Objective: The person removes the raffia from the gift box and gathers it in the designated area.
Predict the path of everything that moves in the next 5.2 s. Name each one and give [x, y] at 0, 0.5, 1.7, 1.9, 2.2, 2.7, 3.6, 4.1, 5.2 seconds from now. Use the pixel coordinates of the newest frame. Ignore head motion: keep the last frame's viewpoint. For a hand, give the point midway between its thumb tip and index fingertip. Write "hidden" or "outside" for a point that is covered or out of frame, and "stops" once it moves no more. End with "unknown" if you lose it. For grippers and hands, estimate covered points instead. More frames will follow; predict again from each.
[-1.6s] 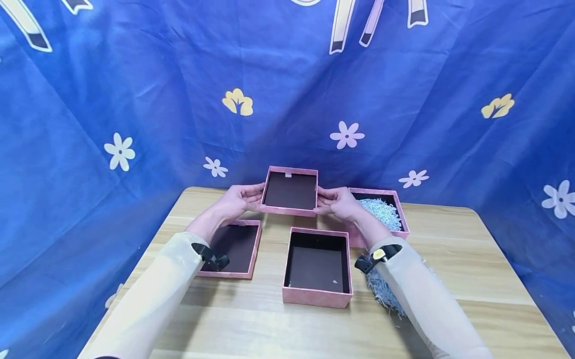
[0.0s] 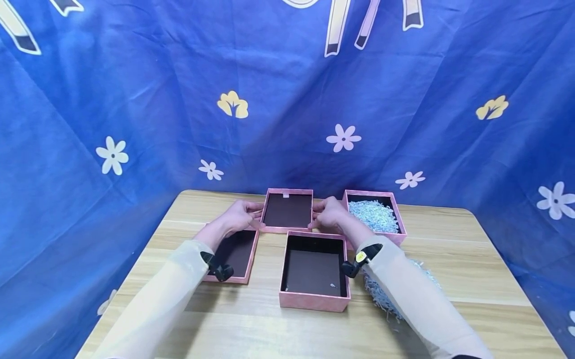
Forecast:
left hand: [249, 217] [248, 206] [320, 204] [331, 207] [342, 211] [345, 223] [347, 222] [346, 221] [344, 218]
right hand: [295, 218] [297, 213] [353, 199] [360, 201] [365, 203] [364, 207] [346, 219] [348, 222] [364, 205]

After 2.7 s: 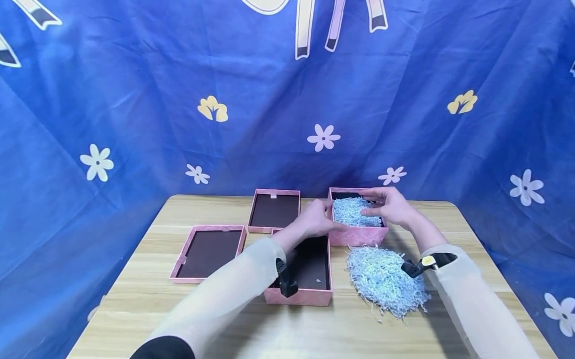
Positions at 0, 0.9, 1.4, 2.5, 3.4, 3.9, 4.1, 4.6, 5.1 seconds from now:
clump of light blue raffia: [356, 212] [349, 212] [347, 212] [357, 205] [400, 194] [420, 207] [422, 214] [418, 227] [418, 229]
right hand: [346, 203] [330, 215] [332, 218] [346, 201] [391, 186] [411, 198] [410, 205] [403, 218] [403, 217]

